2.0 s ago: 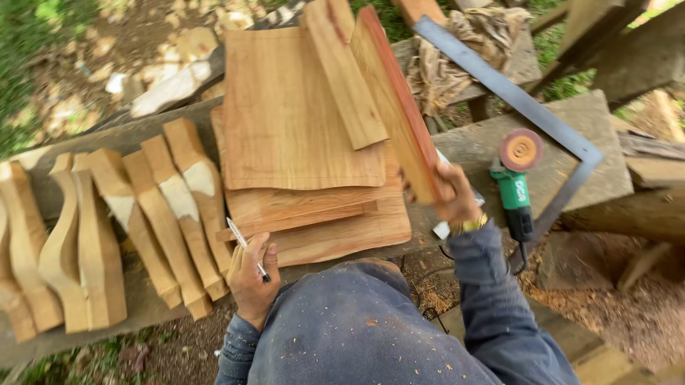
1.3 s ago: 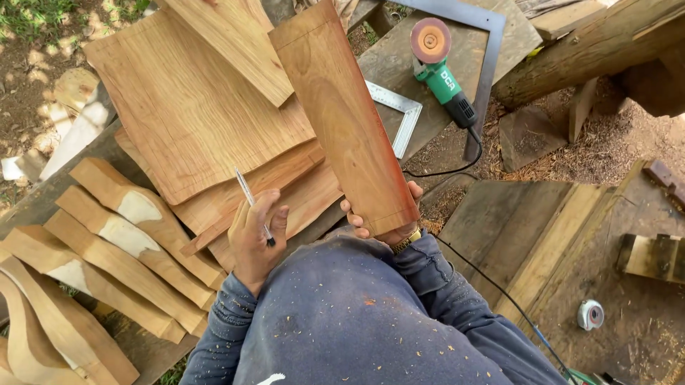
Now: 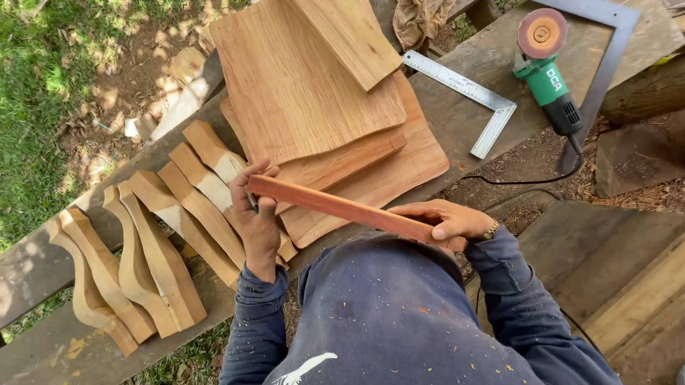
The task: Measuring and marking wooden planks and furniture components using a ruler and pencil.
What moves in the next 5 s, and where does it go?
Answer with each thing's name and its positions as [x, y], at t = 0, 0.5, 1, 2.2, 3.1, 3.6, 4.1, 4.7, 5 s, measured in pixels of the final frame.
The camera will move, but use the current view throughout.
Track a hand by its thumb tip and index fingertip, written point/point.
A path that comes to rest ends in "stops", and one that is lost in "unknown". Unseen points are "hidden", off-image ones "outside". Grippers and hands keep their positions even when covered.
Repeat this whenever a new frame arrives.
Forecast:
reddish wooden plank: [353, 212] [343, 209] [296, 161] [325, 213] [334, 184] [335, 174] [336, 172] [331, 179] [328, 181]
clear pen with black cap: [252, 199] [219, 239] [318, 223] [296, 234] [300, 184] [291, 186] [291, 186] [224, 231] [235, 228]
left hand: [268, 202]/[253, 167] [280, 228]/[254, 221] [356, 219]/[320, 190] [311, 244]/[310, 223] [321, 203]/[316, 186] [318, 194]/[312, 180] [318, 190]/[311, 178] [275, 221]/[235, 210] [273, 220]/[251, 213]
right hand: [436, 232]/[390, 218] [414, 242]/[388, 179] [365, 245]/[366, 167] [392, 222]/[404, 159] [392, 169]/[400, 131] [393, 154]/[395, 127] [395, 154]/[397, 133] stops

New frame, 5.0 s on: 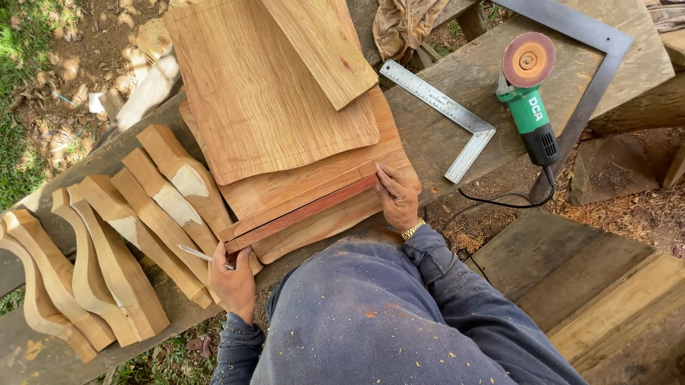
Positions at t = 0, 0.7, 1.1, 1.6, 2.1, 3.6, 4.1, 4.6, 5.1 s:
clear pen with black cap: [205, 258] [207, 258] [206, 258] [206, 254] [205, 250] [179, 275] [243, 258] [331, 243] [289, 238]
small steel try square: [452, 109] [452, 109] [452, 109] [452, 109] [452, 109] [452, 109] [462, 113] [488, 165] [343, 162]
left hand: [246, 248]/[224, 240] [245, 246]/[228, 239] [245, 247]/[228, 240] [245, 245]/[225, 240] [246, 250]/[221, 232] [213, 261]/[202, 256] [256, 236]/[258, 230] [355, 252]/[352, 236] [310, 238]/[313, 236]
right hand: [375, 184]/[376, 166] [376, 185]/[376, 167] [377, 186]/[377, 169] [374, 192]/[380, 164] [371, 194]/[372, 160] [466, 174]/[505, 165] [473, 159]/[502, 156] [421, 213]/[416, 211] [336, 264]/[346, 255]

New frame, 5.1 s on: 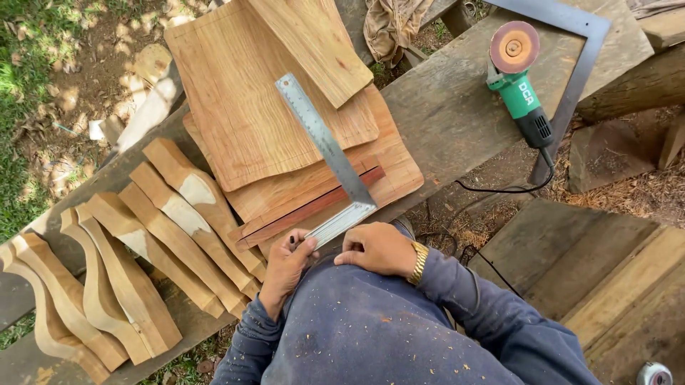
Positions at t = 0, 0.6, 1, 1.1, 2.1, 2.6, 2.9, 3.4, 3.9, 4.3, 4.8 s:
clear pen with black cap: [292, 241] [290, 233] [287, 233] [287, 232] [288, 232] [253, 275] [255, 227] [353, 155] [361, 154] [357, 151] [356, 151]
small steel try square: [340, 163] [339, 159] [340, 158] [340, 156] [344, 152] [347, 152] [345, 153] [340, 147] [338, 141] stops
left hand: [312, 240]/[315, 238] [310, 231]/[312, 235] [303, 228]/[308, 234] [303, 228]/[309, 234] [305, 227]/[310, 235] [242, 246]/[265, 261] [235, 221]/[265, 219] [366, 161]/[361, 164] [373, 162]/[364, 164] [370, 158]/[362, 163] [370, 157]/[360, 162]
right hand: [340, 264]/[349, 254] [316, 241]/[301, 185] [313, 229]/[301, 187] [312, 241]/[302, 184] [321, 211]/[307, 183] [321, 208]/[307, 185] [323, 210]/[307, 188] [324, 217]/[312, 200] [323, 216]/[310, 200] [322, 215]/[316, 202] [322, 217]/[316, 204]

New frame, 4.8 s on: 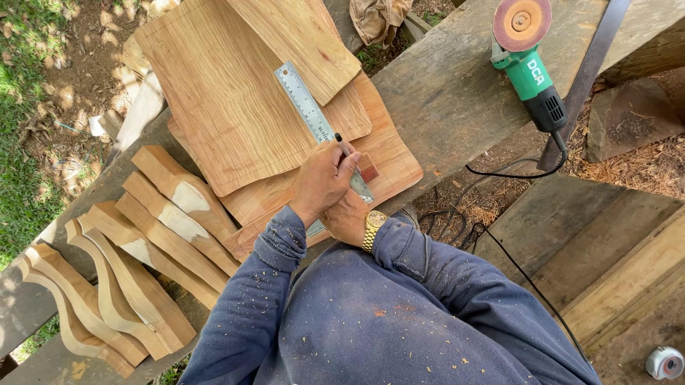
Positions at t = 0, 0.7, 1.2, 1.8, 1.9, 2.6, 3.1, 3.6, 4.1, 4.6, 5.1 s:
clear pen with black cap: [346, 150] [356, 152] [352, 149] [256, 174] [236, 198] [263, 264] [295, 260] [289, 249] stops
small steel try square: [323, 136] [328, 137] [325, 138] [342, 150] [341, 150] [240, 228] [268, 230] [265, 218] stops
left hand: [361, 157]/[351, 162] [367, 157]/[356, 162] [366, 157]/[355, 164] [269, 169]/[277, 177] [248, 197]/[260, 198] [284, 257]/[299, 256] [306, 256]/[312, 253] [300, 249]/[307, 248] stops
right hand: [319, 214]/[313, 201] [322, 212]/[317, 201] [321, 214]/[315, 202] [322, 211]/[302, 186] [321, 219]/[295, 196] [286, 248]/[281, 237] [307, 276]/[263, 237] [311, 260]/[274, 247] [316, 259]/[281, 249] stops

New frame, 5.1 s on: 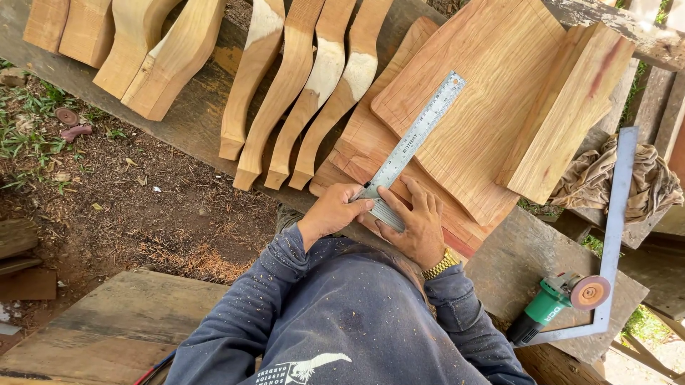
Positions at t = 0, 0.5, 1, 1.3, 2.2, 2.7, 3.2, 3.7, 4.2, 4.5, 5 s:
reddish wooden plank: [400, 203] [400, 203] [400, 203] [400, 203] [408, 206] [398, 216] [373, 227] [434, 94] [451, 107] [445, 107] [445, 107]
clear pen with black cap: [360, 190] [344, 201] [357, 198] [360, 195] [320, 157] [317, 157] [281, 160] [356, 24] [387, 38] [369, 101] [364, 111]
small steel try square: [400, 156] [400, 155] [403, 153] [404, 152] [407, 168] [526, 273] [540, 383] [581, 285] [512, 204] [451, 77] [445, 77]
left hand: [372, 203]/[368, 209] [352, 195]/[347, 193] [364, 197]/[370, 184] [366, 194]/[369, 185] [339, 154]/[324, 151] [335, 164]/[325, 164] [312, 170]/[308, 154] [380, 39]/[377, 26] [404, 51]/[394, 34] [389, 106]/[383, 116] [378, 118]/[366, 124]
right hand: [377, 226]/[379, 190] [378, 224]/[379, 190] [379, 223]/[380, 189] [379, 224]/[380, 190] [389, 221]/[401, 198] [514, 313]/[516, 301] outside/[555, 384] [563, 343]/[541, 323] [497, 202]/[511, 185] [405, 133]/[426, 110] [401, 139]/[407, 106]

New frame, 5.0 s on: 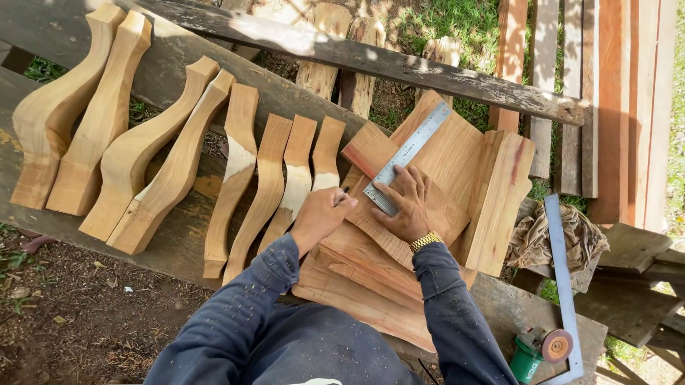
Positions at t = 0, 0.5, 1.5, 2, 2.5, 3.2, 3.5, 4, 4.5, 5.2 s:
clear pen with black cap: [341, 196] [361, 180] [356, 179] [349, 155] [382, 150] [367, 152] [381, 151] [345, 184] [380, 130] [359, 137]
small steel try square: [402, 159] [401, 159] [398, 154] [398, 156] [401, 153] [396, 156] [399, 155] [391, 158] [489, 178] [391, 173]
left hand: [355, 201]/[344, 205] [368, 188]/[369, 192] [364, 185]/[365, 189] [369, 145]/[366, 151] [388, 148]/[391, 144] [374, 151]/[376, 148] [388, 151]/[390, 146] [352, 186]/[351, 188] [358, 184]/[377, 143] [344, 194]/[359, 157]
right hand: [375, 211]/[376, 185] [378, 216]/[380, 183] [378, 215]/[377, 182] [378, 214]/[379, 182] [379, 216]/[380, 184] [379, 215]/[379, 183] [379, 216]/[379, 183] [374, 217]/[373, 184] [494, 226]/[493, 219] [376, 208]/[378, 204]

